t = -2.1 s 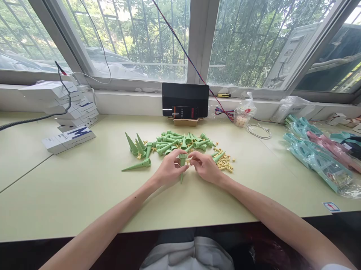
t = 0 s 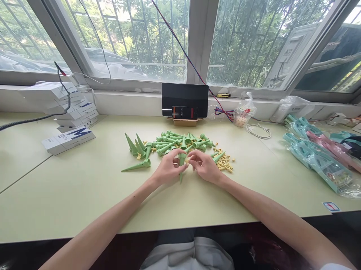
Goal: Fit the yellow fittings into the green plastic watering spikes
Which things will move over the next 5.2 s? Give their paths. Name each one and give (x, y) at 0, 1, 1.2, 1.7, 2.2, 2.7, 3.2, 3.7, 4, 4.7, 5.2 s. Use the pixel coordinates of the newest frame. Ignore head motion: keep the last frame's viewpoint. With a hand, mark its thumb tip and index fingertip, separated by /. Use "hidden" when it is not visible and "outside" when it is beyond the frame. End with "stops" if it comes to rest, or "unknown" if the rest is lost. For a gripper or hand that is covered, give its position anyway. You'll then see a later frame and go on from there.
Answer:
green plastic watering spike: (182, 164) (181, 165) (181, 165) (182, 165) (182, 165) (182, 165) (182, 165) (182, 164) (187, 163) (188, 162) (179, 153)
small yellow fitting: (187, 160) (188, 162) (188, 162) (188, 162) (188, 162) (188, 162) (189, 162) (189, 162) (192, 157) (192, 158) (183, 154)
left hand: (189, 164)/(188, 155) (189, 165)/(189, 157) (189, 165)/(189, 157) (189, 165)/(189, 157) (189, 165)/(189, 157) (188, 166)/(189, 158) (188, 165)/(190, 158) (189, 165)/(189, 157) (186, 157)/(188, 153) (187, 163)/(190, 160) (182, 157)/(181, 158)
right hand: (189, 161)/(188, 159) (190, 160)/(190, 160) (189, 160)/(191, 160) (190, 160)/(191, 160) (189, 159)/(192, 160) (189, 160)/(192, 159) (189, 159)/(192, 159) (189, 158)/(192, 159) (192, 154)/(195, 156) stops

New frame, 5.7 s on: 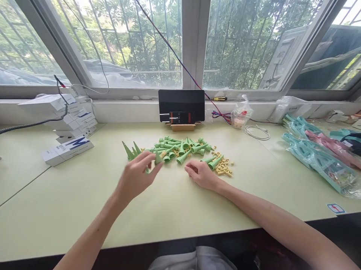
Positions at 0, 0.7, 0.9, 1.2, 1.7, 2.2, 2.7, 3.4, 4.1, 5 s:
green plastic watering spike: (157, 158) (124, 161) (125, 160) stops
left hand: (161, 163)/(156, 167) (129, 165)/(125, 169) (131, 165)/(128, 169) (127, 166)/(126, 165) (157, 156)/(160, 156) (172, 154)/(174, 153) (181, 158)/(181, 157) (182, 161)/(183, 157) (183, 162)/(183, 158) (183, 166)/(183, 165)

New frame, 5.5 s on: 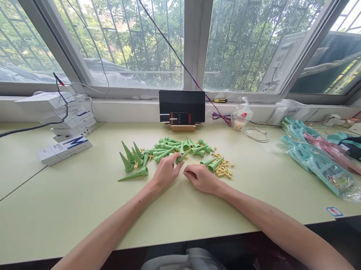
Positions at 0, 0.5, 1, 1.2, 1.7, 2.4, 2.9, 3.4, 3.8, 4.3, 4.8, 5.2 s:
left hand: (183, 162)/(182, 159) (183, 158)/(179, 164) (183, 155)/(183, 156) (183, 155)/(184, 155) (184, 155)/(183, 158) (184, 162)/(180, 163) (186, 163)/(181, 167) (192, 177)/(189, 183) (193, 178)/(190, 185) (193, 178)/(190, 184) (193, 174)/(189, 181) (191, 171)/(191, 174)
right hand: (187, 173)/(188, 179) (189, 169)/(189, 174) (188, 170)/(187, 175) (187, 171)/(187, 177) (186, 174)/(187, 180) (199, 155)/(197, 159) (198, 158)/(197, 159) (213, 147)/(212, 151) (214, 152)/(215, 153) (213, 153)/(214, 155) (198, 153)/(200, 155) (195, 162)/(195, 163)

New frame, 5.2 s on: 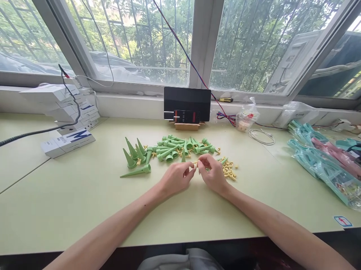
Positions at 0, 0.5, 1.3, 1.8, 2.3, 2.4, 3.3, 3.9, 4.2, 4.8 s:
left hand: (194, 170)/(194, 173) (191, 166)/(192, 166) (183, 155)/(180, 158) (185, 160)/(182, 164) (186, 159)/(180, 166) (187, 158)/(180, 165) (190, 157)/(184, 165) (191, 159)/(187, 165) (191, 160)/(188, 166) (191, 163)/(185, 166)

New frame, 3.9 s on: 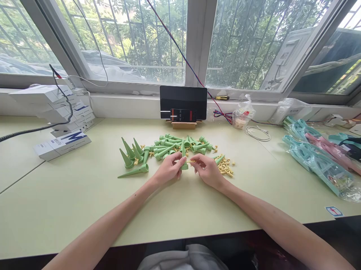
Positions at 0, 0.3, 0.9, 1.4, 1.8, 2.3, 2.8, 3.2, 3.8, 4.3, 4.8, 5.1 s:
green plastic watering spike: (184, 158) (184, 158) (186, 158) (188, 158) (186, 156) (187, 155) (189, 158) (192, 159) (189, 153) stops
left hand: (188, 158)/(185, 164) (188, 158)/(185, 164) (188, 161)/(182, 165) (188, 163)/(188, 164) (189, 160)/(185, 165) (190, 160)/(189, 166) (190, 165)/(190, 161) (190, 166)/(195, 163) (191, 159)/(192, 154) (188, 156)/(190, 154) (191, 162)/(191, 157) (191, 163)/(191, 158)
right hand: (191, 162)/(191, 163) (191, 163)/(190, 163) (191, 163)/(191, 164) (191, 161)/(193, 163) (193, 158)/(193, 161) (193, 161)/(193, 164) (193, 160)/(195, 167) (194, 158)/(198, 168) (195, 155)/(195, 165) (192, 162)/(194, 169) (192, 164)/(198, 173) (190, 166)/(197, 174)

